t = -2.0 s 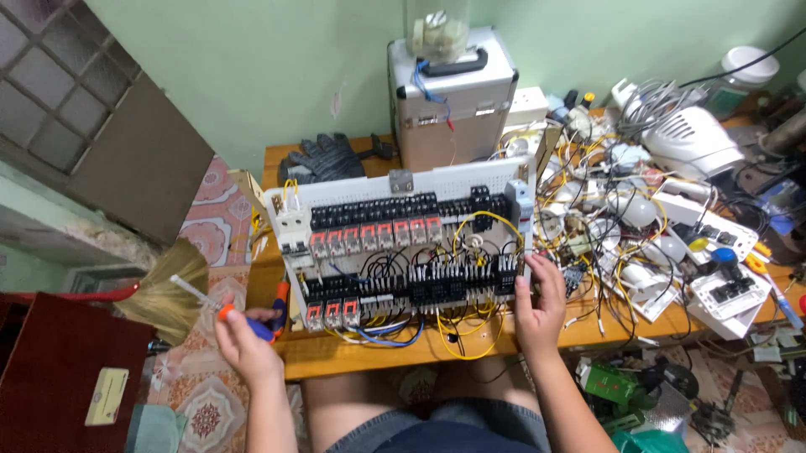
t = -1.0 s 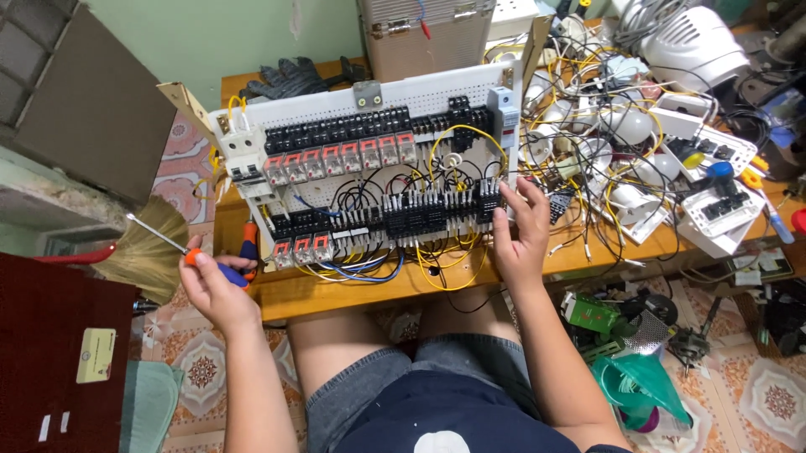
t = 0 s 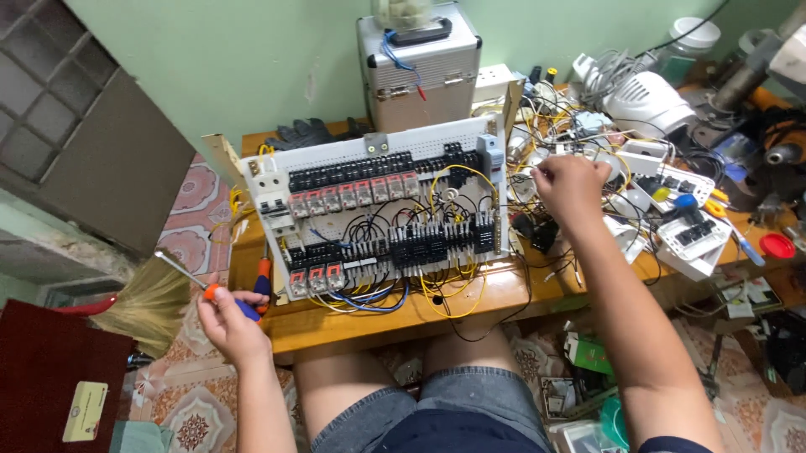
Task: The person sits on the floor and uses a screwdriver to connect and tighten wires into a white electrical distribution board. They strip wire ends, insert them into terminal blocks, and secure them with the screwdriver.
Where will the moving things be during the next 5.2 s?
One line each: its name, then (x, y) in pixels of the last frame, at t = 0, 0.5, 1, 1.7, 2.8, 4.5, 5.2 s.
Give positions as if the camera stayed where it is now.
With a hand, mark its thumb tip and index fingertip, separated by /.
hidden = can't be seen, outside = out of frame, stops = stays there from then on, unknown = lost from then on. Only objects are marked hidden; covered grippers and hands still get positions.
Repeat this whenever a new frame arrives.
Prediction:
orange and blue screwdriver: (212, 292) (217, 291) (221, 289) (225, 289) (229, 289) (233, 286) (367, 375)
left hand: (215, 292)/(216, 282) (224, 290)/(223, 277) (227, 288)/(228, 279) (231, 288)/(226, 280) (237, 287)/(237, 286) (241, 284)/(237, 277) (375, 372)/(384, 361)
right hand: (532, 174)/(535, 175) (585, 93)/(591, 89) (619, 115)/(596, 91) (523, 188)/(521, 179) (530, 174)/(530, 169) unknown

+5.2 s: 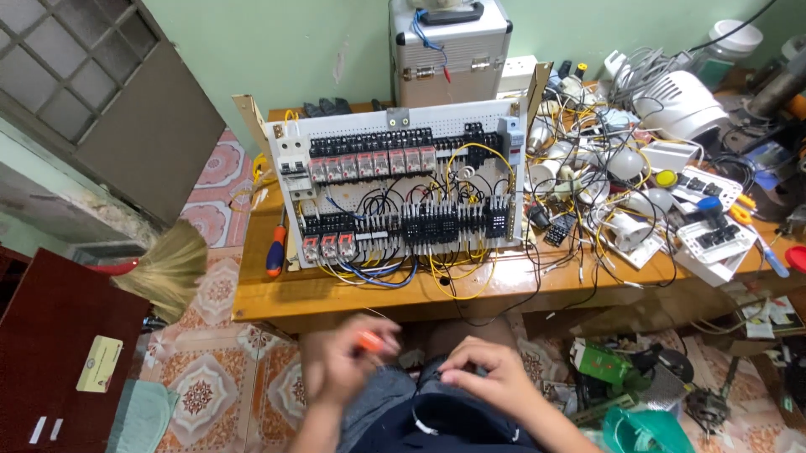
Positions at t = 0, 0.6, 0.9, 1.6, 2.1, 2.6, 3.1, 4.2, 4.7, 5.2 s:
orange and blue screwdriver: (369, 342) (416, 380) (418, 379) (421, 387) (421, 372) (426, 398) (416, 398) (400, 366) (428, 408) (441, 422)
black wire with white ends: (417, 405) (440, 401) (439, 409) (435, 416) (445, 392) (443, 390) (441, 389) (438, 383) (459, 392) (491, 383)
left hand: (377, 340)/(386, 331) (434, 381)/(433, 377) (434, 377)/(433, 372) (435, 388)/(434, 383) (438, 380)/(439, 370) (439, 402)/(437, 381) (433, 393)/(433, 388) (424, 367)/(427, 361) (432, 407)/(449, 396) (450, 416)/(460, 409)
right hand: (443, 378)/(443, 374) (440, 379)/(444, 377) (442, 369)/(444, 370) (444, 380)/(450, 382) (448, 358)/(439, 356) (444, 379)/(450, 389) (456, 374)/(456, 388) (454, 397)/(443, 392) (472, 384)/(471, 377) (527, 360)/(521, 352)

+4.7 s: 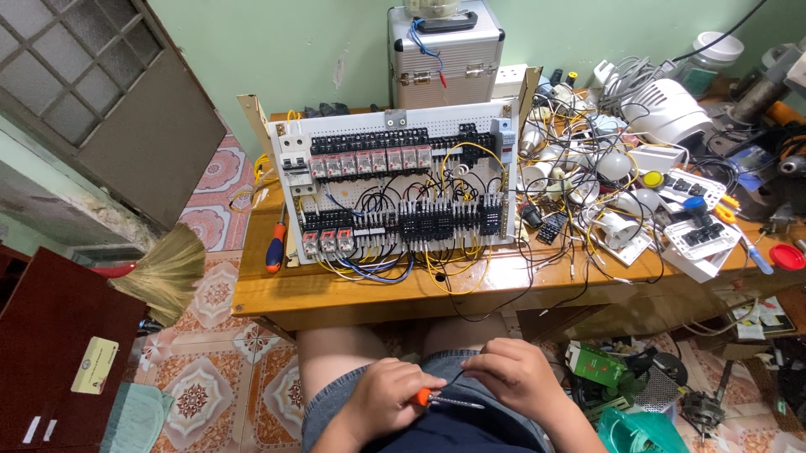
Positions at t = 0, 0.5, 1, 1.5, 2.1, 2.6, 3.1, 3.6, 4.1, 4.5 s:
orange and blue screwdriver: (423, 396) (436, 408) (431, 401) (416, 381) (436, 404) (438, 397) (424, 385) (398, 364) (397, 362) (386, 355)
black wire with white ends: (453, 380) (484, 370) (488, 365) (489, 356) (502, 366) (484, 395) (463, 383) (465, 375) (484, 373) (480, 366)
left hand: (426, 395)/(443, 384) (445, 403)/(454, 395) (434, 391)/(449, 384) (423, 372)/(435, 365) (427, 406)/(457, 386) (443, 396)/(459, 385) (439, 382)/(446, 375) (426, 360)/(420, 362) (425, 359)/(418, 357) (416, 349)/(410, 349)
right hand: (466, 372)/(465, 366) (520, 347)/(513, 340) (536, 339)/(535, 331) (548, 343)/(545, 341) (553, 342)/(552, 340) (506, 411)/(486, 377) (462, 373)/(465, 378) (455, 364)/(447, 370) (448, 360)/(442, 369) (425, 349)/(428, 345)

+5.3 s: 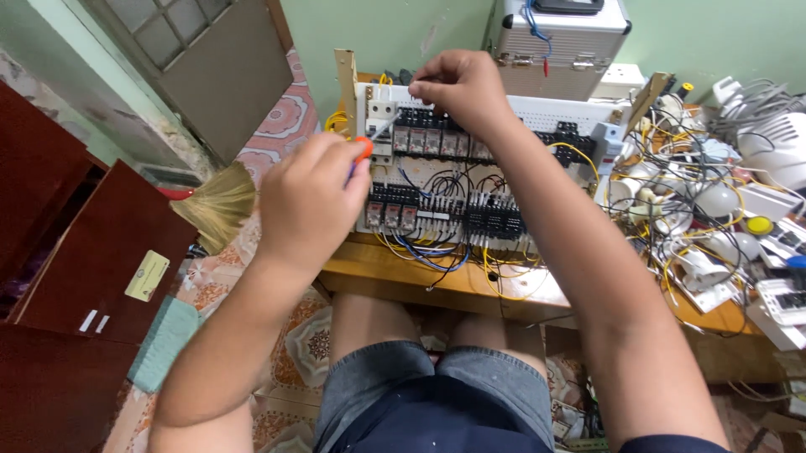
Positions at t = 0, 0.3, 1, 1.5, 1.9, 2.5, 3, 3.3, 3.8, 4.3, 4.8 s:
orange and blue screwdriver: (361, 148) hidden hidden hidden hidden (399, 142) (400, 138) (398, 132) (398, 139) stops
left hand: (357, 156)/(364, 148) (370, 152)/(371, 154) (410, 142)/(405, 147) (383, 140)/(383, 143) (381, 150)/(387, 145) (409, 161)/(398, 124) (399, 154)/(405, 106) (402, 151)/(398, 103) (404, 158)/(399, 113) (396, 159)/(396, 115) (397, 160)/(396, 109)
right hand: (410, 89)/(416, 85) (396, 106)/(402, 101) (405, 104)/(402, 99) stops

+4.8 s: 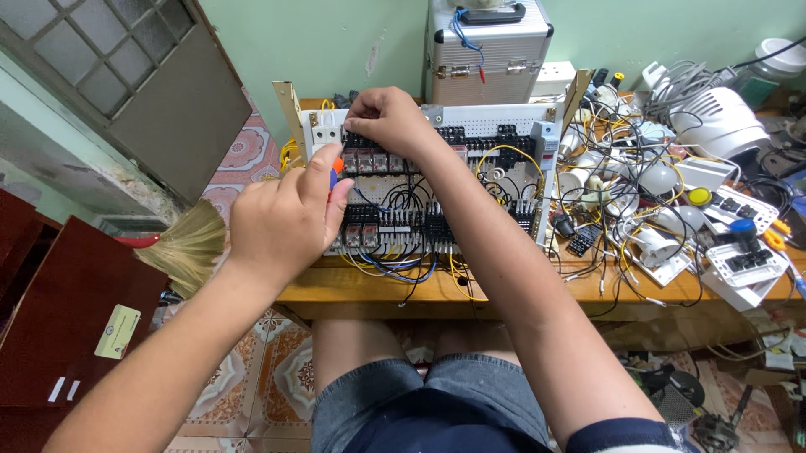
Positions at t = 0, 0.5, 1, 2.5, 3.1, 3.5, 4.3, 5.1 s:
orange and blue screwdriver: (338, 165) (333, 161) (333, 161) (254, 216) (247, 226) (264, 222) (271, 221) (273, 223)
left hand: (341, 184)/(332, 135) (334, 176)/(325, 123) (334, 177)/(325, 123) (270, 224)/(262, 218) (258, 232)/(259, 226) (272, 228)/(274, 225) (279, 228)/(285, 227) (279, 229)/(285, 229)

